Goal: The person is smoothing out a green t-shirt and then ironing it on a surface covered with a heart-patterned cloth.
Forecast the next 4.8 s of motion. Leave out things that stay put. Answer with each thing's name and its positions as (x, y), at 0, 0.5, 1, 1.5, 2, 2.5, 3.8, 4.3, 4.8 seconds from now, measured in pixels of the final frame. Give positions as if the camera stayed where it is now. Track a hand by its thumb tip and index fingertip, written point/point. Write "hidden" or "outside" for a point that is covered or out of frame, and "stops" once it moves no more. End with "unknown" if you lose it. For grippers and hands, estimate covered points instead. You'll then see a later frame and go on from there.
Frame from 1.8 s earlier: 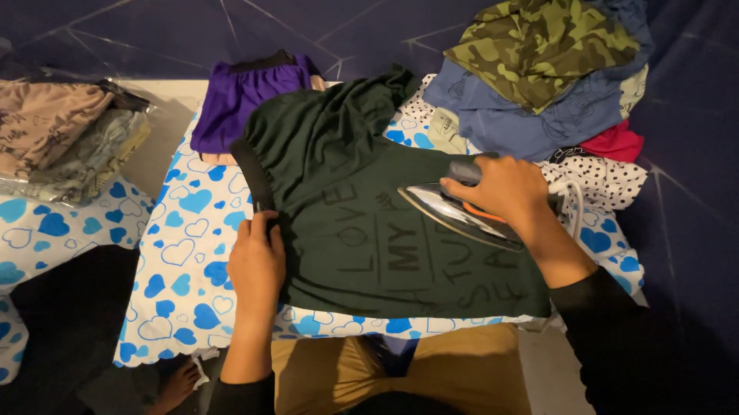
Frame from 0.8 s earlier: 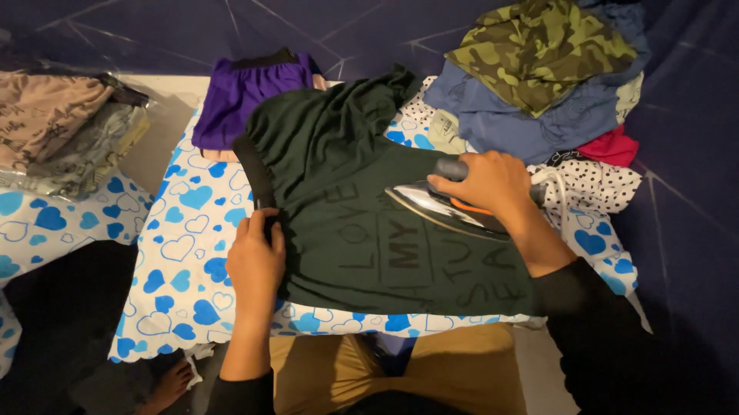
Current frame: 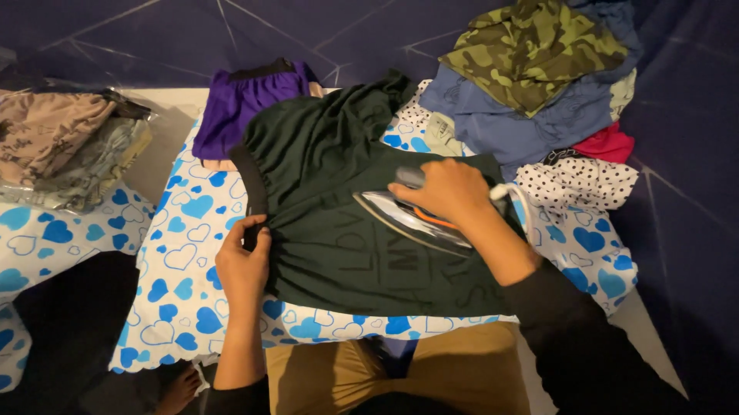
dark green printed shorts: (352, 213) (368, 215) (370, 219) (369, 222) (361, 229) (363, 258) (387, 289) (389, 289) (382, 340)
clothes iron: (425, 216) (532, 198) (627, 193) (614, 202) stops
left hand: (264, 234)/(263, 221) (264, 234)/(261, 222) (262, 236)/(262, 226) (259, 240)/(261, 228) (250, 254)/(232, 240) (267, 276)/(235, 253) (252, 255)/(248, 235) (230, 291)/(212, 251) unknown
right hand: (393, 190)/(429, 180) (535, 163)/(573, 183) (695, 198)/(658, 201) (655, 269)/(651, 264) (506, 283)/(518, 257) (521, 318)/(507, 306) (518, 262)/(534, 246) (484, 243)/(474, 224) (594, 349)/(576, 290)

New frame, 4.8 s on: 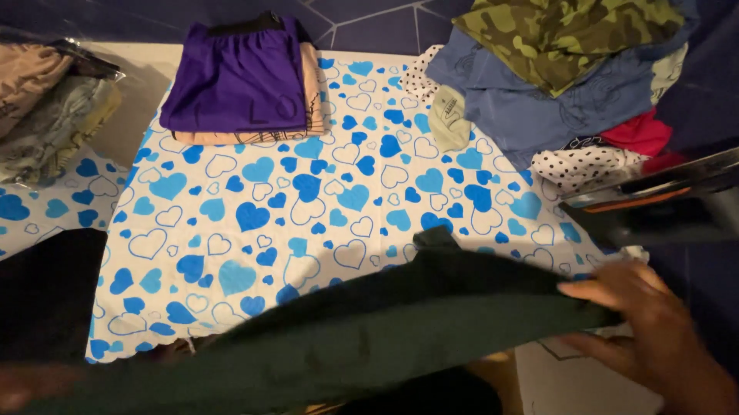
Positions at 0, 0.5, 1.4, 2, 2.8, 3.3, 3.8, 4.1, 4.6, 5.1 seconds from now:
dark green printed shorts: (369, 334) (387, 303) (371, 257) (376, 261) (358, 226) (389, 230) (373, 236) (376, 246) (379, 240) (364, 238)
clothes iron: (658, 205) (658, 205) (658, 205) (658, 205) (658, 205) (658, 205) (658, 205) (658, 205) (634, 224) (463, 249)

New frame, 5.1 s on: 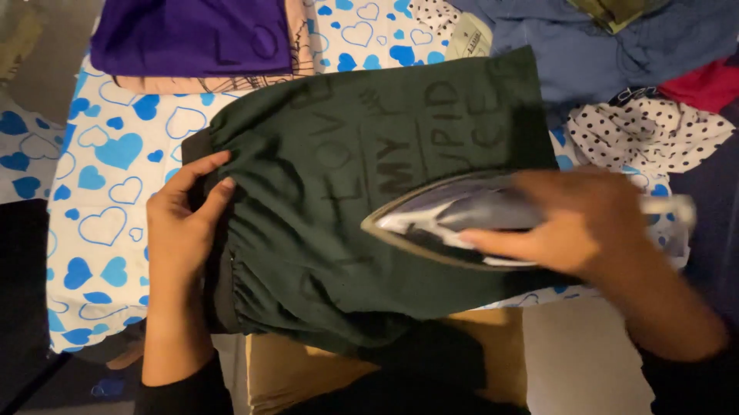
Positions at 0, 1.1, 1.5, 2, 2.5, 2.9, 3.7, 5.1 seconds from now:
clothes iron: (479, 221) (470, 183) (438, 147) (352, 140) (337, 128) (343, 117) (407, 107) (414, 122)
left hand: (228, 189)/(224, 160) (224, 149)/(178, 108) (213, 117)/(205, 106) (224, 109)/(205, 102) (216, 112)/(201, 107) (218, 115)/(207, 104) (214, 113)/(208, 109) (213, 109)/(207, 115)
right hand: (481, 233)/(521, 183) (457, 172)/(512, 156) (415, 127)/(474, 111) (311, 124)/(360, 96) (293, 110)/(352, 87) (295, 93)/(354, 74) (379, 61)/(441, 63) (382, 90)/(440, 78)

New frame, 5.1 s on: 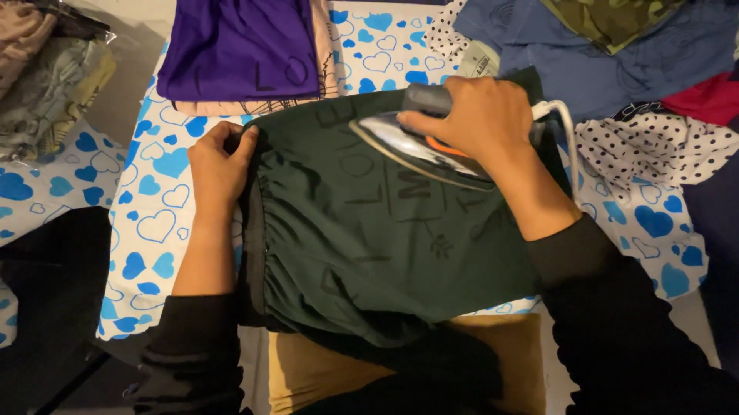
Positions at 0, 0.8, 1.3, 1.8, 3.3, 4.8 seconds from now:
dark green printed shorts: (390, 219) (391, 221) (389, 224) (395, 222) (395, 225) (398, 241)
clothes iron: (436, 144) (395, 133) (354, 152) (442, 161) (505, 249) (362, 216)
left hand: (251, 132)/(245, 138) (249, 131)/(244, 136) (248, 131)/(243, 136) (254, 132)/(247, 137) (266, 225)/(266, 198) (261, 215)/(269, 197)
right hand: (407, 114)/(463, 103) (357, 113)/(412, 95) (317, 138)/(361, 113) (417, 146)/(464, 123) (498, 264)/(532, 224) (327, 217)/(371, 182)

